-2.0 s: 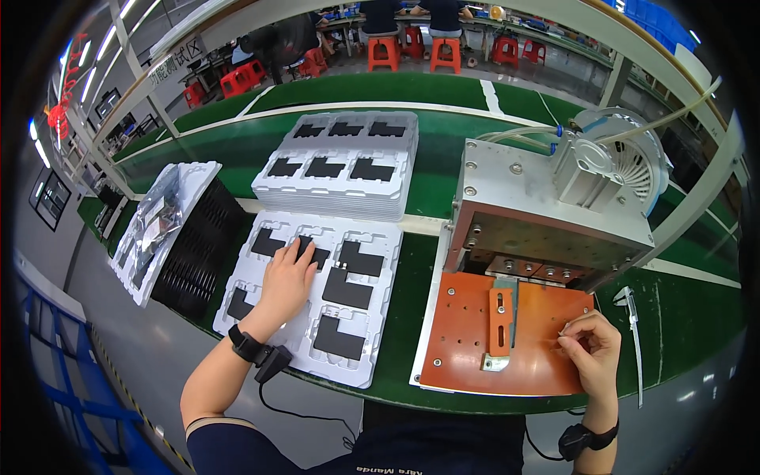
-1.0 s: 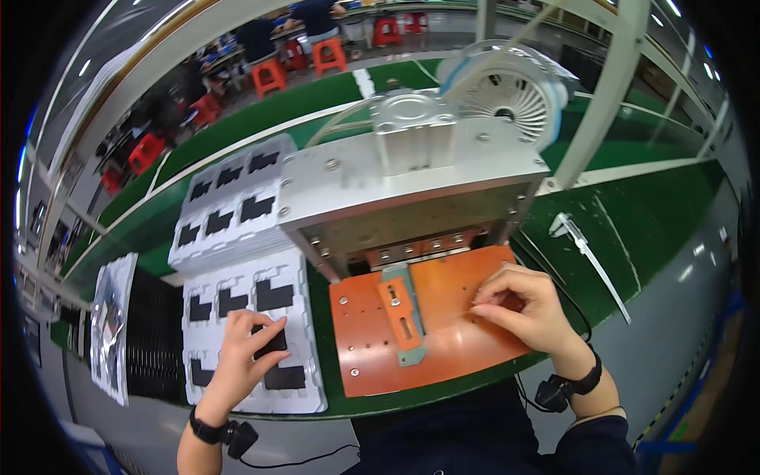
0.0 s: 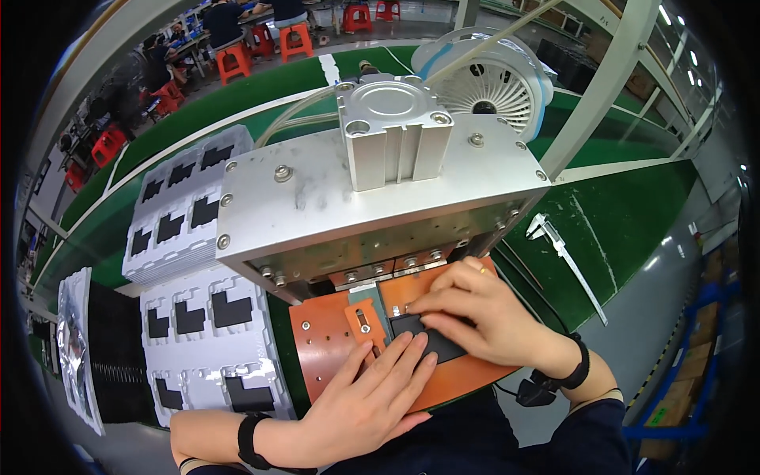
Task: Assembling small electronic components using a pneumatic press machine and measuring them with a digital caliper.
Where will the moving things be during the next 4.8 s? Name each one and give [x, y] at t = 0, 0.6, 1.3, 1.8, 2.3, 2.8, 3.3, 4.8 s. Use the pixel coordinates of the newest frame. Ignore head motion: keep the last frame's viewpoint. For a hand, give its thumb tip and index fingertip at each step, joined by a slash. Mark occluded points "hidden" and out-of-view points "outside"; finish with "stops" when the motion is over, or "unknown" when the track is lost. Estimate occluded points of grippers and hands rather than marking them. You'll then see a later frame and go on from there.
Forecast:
black L-shaped battery cell: [427, 338] [429, 339] [426, 336] [425, 337] [423, 343] [413, 314] [419, 319] hidden
left hand: [424, 416]/[426, 359] [423, 423]/[431, 368] [418, 420]/[428, 369] [421, 423]/[426, 367] [434, 439]/[420, 368] [421, 432]/[411, 345] [420, 420]/[415, 335] [414, 424]/[414, 345]
right hand: [430, 323]/[421, 308] [432, 336]/[411, 316] [437, 320]/[421, 299] [439, 319]/[417, 302] [446, 363]/[434, 324] [435, 341]/[433, 318] [435, 341]/[436, 317] [435, 345]/[440, 320]

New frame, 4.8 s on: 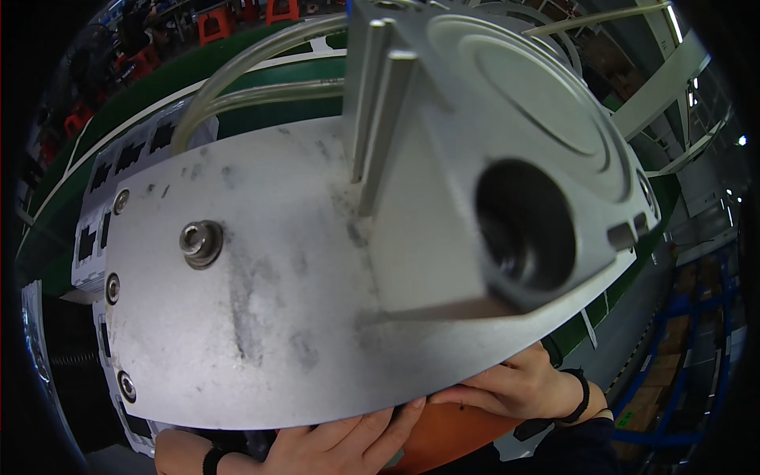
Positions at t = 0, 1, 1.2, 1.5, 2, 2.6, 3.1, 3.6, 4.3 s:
black L-shaped battery cell: hidden [424, 369] [443, 382] [402, 451] [167, 426] stops
black L-shaped battery cell: [137, 424] [137, 424] [137, 424] [137, 424] [137, 424] [146, 421] [167, 399] [178, 395] [178, 395]
black L-shaped battery cell: [216, 433] [216, 433] [216, 433] [216, 433] [216, 433] [216, 433] [216, 433] [237, 433] outside
left hand: outside/[412, 400] [401, 451]/[407, 394] [380, 440]/[390, 406] [374, 472]/[371, 454] [167, 420]/[154, 405] [137, 394]/[133, 399] [162, 355]/[155, 364] [252, 417]/[235, 420] [374, 465]/[326, 457]
right hand: [437, 398]/[446, 374] [438, 390]/[451, 369] [447, 397]/[460, 380] [446, 460]/[470, 424] [455, 403]/[466, 386] [460, 398]/[469, 388] [454, 405]/[467, 391] [450, 410]/[462, 399] outside/[366, 453]

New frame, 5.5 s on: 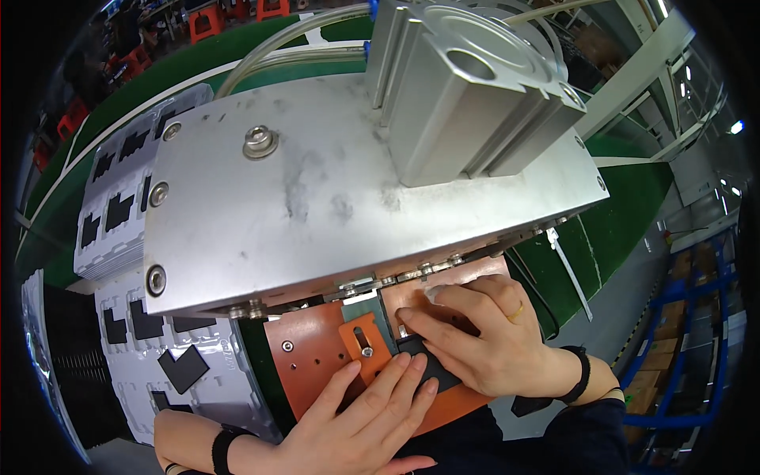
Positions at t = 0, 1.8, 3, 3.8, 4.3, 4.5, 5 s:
black L-shaped battery cell: [427, 362] [430, 366] [416, 323] [426, 332] stops
left hand: [429, 459]/[422, 387] [423, 451]/[419, 387] [419, 439]/[412, 360] [416, 433]/[420, 355] [424, 440]/[409, 368] [415, 427]/[423, 351] [421, 436]/[423, 356]
right hand: [439, 339]/[418, 316] [438, 339]/[409, 336] [441, 351]/[449, 327] [445, 357]/[460, 334] stops

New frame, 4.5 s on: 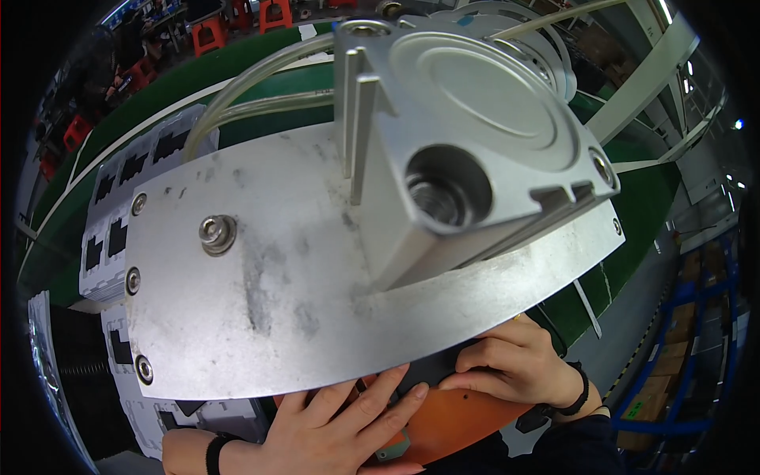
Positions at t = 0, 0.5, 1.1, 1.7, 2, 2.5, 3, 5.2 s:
left hand: [414, 456]/[423, 387] [419, 466]/[423, 391] [415, 462]/[420, 392] [416, 461]/[424, 392] [420, 464]/[411, 400] unknown
right hand: [447, 391]/[462, 367] [448, 391]/[466, 369] [449, 392]/[471, 370] [448, 392]/[471, 370] [449, 392]/[471, 370] [448, 392]/[473, 371] stops

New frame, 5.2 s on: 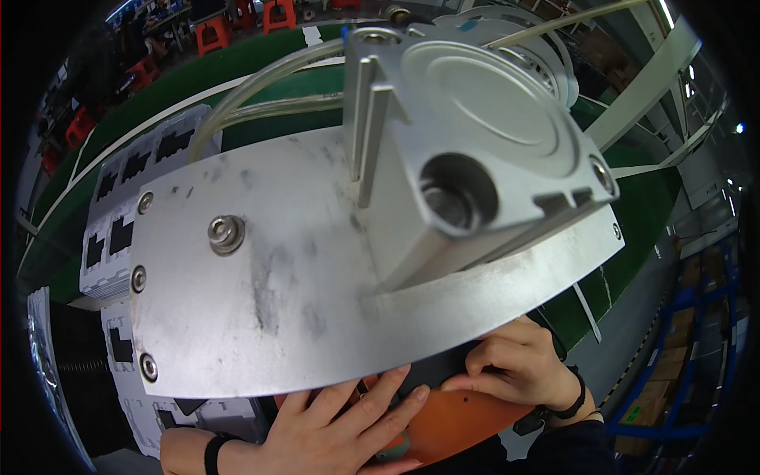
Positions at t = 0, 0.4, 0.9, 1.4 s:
black L-shaped battery cell: [432, 369] [422, 356] outside [363, 426]
silver digital caliper: [579, 293] [579, 293] [579, 293] [555, 259]
left hand: [411, 459]/[424, 391] [414, 461]/[419, 398] outside/[423, 469] [388, 450]/[386, 419]
right hand: [448, 392]/[478, 373] [445, 387]/[482, 370] outside [556, 278]/[560, 258]

